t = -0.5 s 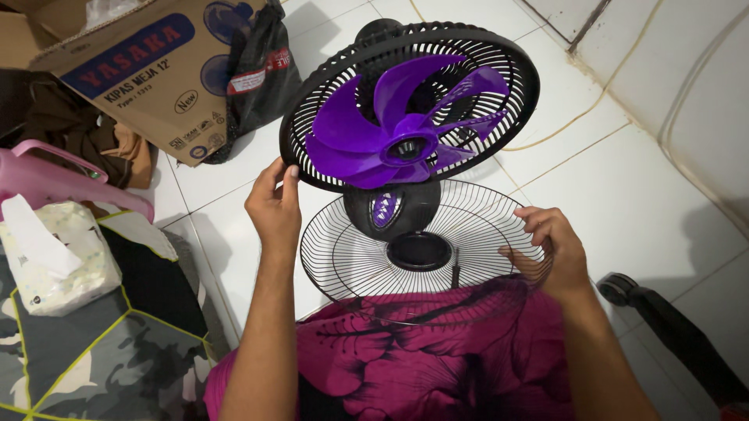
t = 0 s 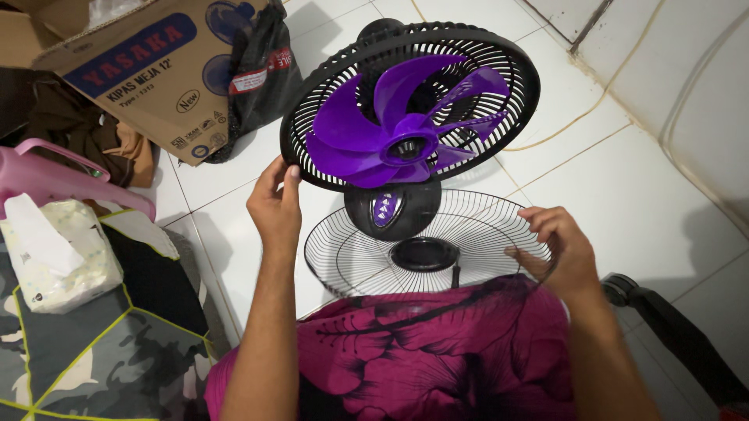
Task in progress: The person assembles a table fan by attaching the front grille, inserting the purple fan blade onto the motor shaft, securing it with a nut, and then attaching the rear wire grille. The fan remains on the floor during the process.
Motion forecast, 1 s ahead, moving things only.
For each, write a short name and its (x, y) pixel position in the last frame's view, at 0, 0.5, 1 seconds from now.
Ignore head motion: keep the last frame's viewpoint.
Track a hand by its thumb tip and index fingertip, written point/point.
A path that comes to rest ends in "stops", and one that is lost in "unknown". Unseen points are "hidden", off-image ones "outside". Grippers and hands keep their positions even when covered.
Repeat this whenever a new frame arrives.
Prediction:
left hand: (294, 170)/(287, 154) (298, 178)/(293, 164) (299, 182)/(296, 169)
right hand: (508, 249)/(538, 238) (514, 250)/(544, 236) (511, 237)/(540, 223)

